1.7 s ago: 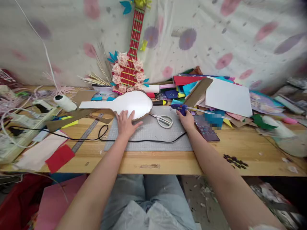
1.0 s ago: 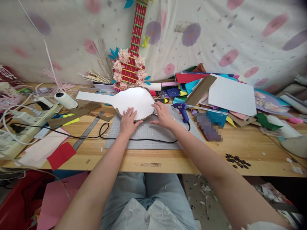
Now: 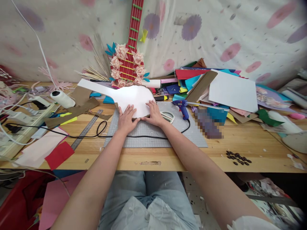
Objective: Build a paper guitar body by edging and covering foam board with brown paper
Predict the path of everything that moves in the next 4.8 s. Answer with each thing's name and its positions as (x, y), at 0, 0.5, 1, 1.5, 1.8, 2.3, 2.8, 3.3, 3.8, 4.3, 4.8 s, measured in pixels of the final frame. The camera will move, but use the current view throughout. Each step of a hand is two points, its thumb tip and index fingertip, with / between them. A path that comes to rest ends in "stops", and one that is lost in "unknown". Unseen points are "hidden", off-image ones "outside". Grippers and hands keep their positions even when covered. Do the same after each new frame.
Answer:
left hand: (139, 118)/(138, 110) (138, 117)/(138, 110) (139, 116)/(138, 110) (129, 111)/(130, 111) (145, 110)/(139, 103) (142, 117)/(139, 100) (139, 117)/(138, 102) (138, 118)/(141, 105) (139, 117)/(141, 105) stops
right hand: (140, 119)/(145, 104) (140, 117)/(145, 106) (144, 111)/(145, 106) (156, 101)/(158, 107) (155, 100)/(159, 110) (144, 116)/(146, 110) (142, 116)/(145, 117) (141, 118)/(144, 116) (142, 115)/(145, 114) (154, 107)/(153, 114) (151, 110)/(152, 105)

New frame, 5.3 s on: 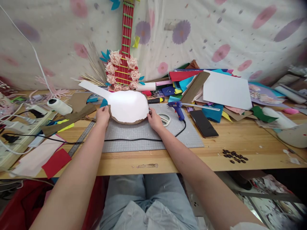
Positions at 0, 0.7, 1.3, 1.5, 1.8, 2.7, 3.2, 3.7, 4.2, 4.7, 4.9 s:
white guitar-shaped foam board with brown paper edging: (129, 106) (128, 105) (135, 101) stops
blue hot glue gun: (177, 107) (177, 107) (177, 107) (177, 107) (176, 107) (150, 113) (149, 116) (150, 116) (153, 117) stops
left hand: (107, 106)/(108, 106) (104, 98)/(106, 99) (137, 126)/(138, 116) (136, 124)/(138, 115) (137, 125)/(137, 111) (107, 114)/(110, 118) (114, 114)/(113, 115) (114, 117)/(113, 115) (113, 117)/(113, 115) stops
right hand: (148, 115)/(148, 108) (144, 113)/(145, 110) (144, 116)/(146, 115) (149, 116)/(151, 116) (177, 113)/(183, 115) (150, 120)/(152, 121) (147, 121)/(151, 123) (148, 122)/(152, 122) (151, 122)/(155, 122) (153, 122)/(156, 122) (154, 122)/(155, 122)

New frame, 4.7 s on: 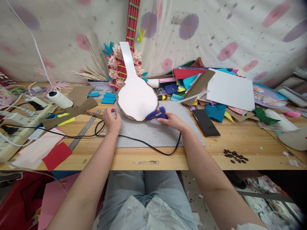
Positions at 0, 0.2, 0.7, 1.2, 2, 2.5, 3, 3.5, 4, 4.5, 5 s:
blue hot glue gun: (158, 114) (158, 114) (186, 100) (180, 105) stops
left hand: (116, 113)/(116, 111) (116, 115)/(116, 110) (118, 116)/(119, 108) (135, 122)/(136, 108) (139, 121)/(136, 105) (138, 121)/(136, 104) (137, 120)/(136, 105) (137, 120)/(136, 105) (135, 119)/(136, 105) (134, 116)/(135, 104) (135, 119)/(132, 103)
right hand: (156, 119)/(158, 119) (157, 119)/(158, 119) (181, 104)/(181, 106) (176, 113)/(186, 111) (139, 122)/(142, 100) (140, 121)/(142, 102) (141, 119)/(142, 102) (138, 121)/(141, 103) (138, 121)/(141, 104) (150, 107)/(149, 106) (157, 104)/(159, 111)

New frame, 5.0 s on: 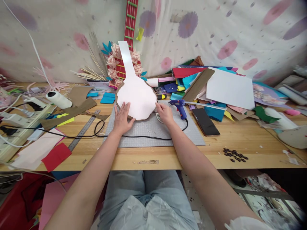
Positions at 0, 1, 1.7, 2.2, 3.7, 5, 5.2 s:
blue hot glue gun: (178, 105) (178, 105) (152, 108) (147, 108) (184, 104) (182, 105) (182, 105)
left hand: (134, 118)/(131, 103) (121, 109)/(122, 111) (117, 109)/(117, 110) (118, 110)/(118, 110) (116, 113)/(117, 108) (124, 116)/(119, 101) (124, 116)/(119, 100)
right hand: (156, 104)/(158, 110) (178, 110)/(186, 110) (150, 111)/(156, 115) (143, 114)/(152, 117) (179, 105)/(182, 109) (133, 119)/(136, 102) (134, 117)/(135, 103)

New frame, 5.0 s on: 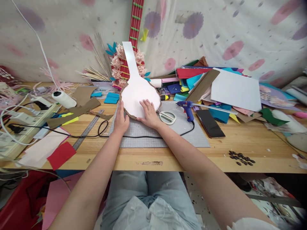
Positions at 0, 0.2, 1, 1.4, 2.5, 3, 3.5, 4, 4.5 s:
white guitar-shaped foam board with brown paper edging: (140, 98) (140, 97) (140, 96) (140, 97) (139, 97) (135, 95) (139, 97) (140, 96) (148, 96)
left hand: (127, 116)/(123, 101) (128, 116)/(123, 100) (134, 113)/(123, 100) (117, 111)/(112, 104) (122, 106)/(123, 108) (116, 106)/(116, 107) (119, 107)/(120, 113) (122, 104)/(119, 106) (116, 97)/(118, 99)
right hand: (137, 119)/(139, 102) (138, 118)/(139, 103) (154, 107)/(157, 113) (167, 105)/(169, 111) (159, 101)/(159, 99) (153, 105)/(155, 101) (157, 107)/(161, 100) (158, 104)/(162, 108) (162, 104)/(164, 109)

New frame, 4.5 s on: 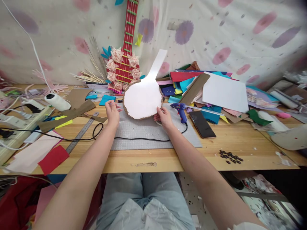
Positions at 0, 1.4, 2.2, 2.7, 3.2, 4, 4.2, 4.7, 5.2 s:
blue hot glue gun: (180, 108) (186, 103) (142, 103) (141, 103) (142, 103) (146, 104) (147, 103) (180, 98) (178, 109)
left hand: (111, 100)/(114, 101) (123, 113)/(124, 113) (121, 115)/(122, 112) (121, 115)/(122, 112) (121, 115)/(122, 113) (121, 115)/(122, 112) (121, 114)/(122, 112) (120, 114)/(122, 112) (127, 120)/(129, 108)
right hand: (156, 106)/(159, 111) (182, 103)/(183, 106) (139, 108)/(145, 109) (137, 108)/(144, 110) (139, 109)/(146, 110) (142, 110)/(150, 111) (144, 110)/(152, 111) (173, 100)/(173, 106) (175, 114)/(182, 112)

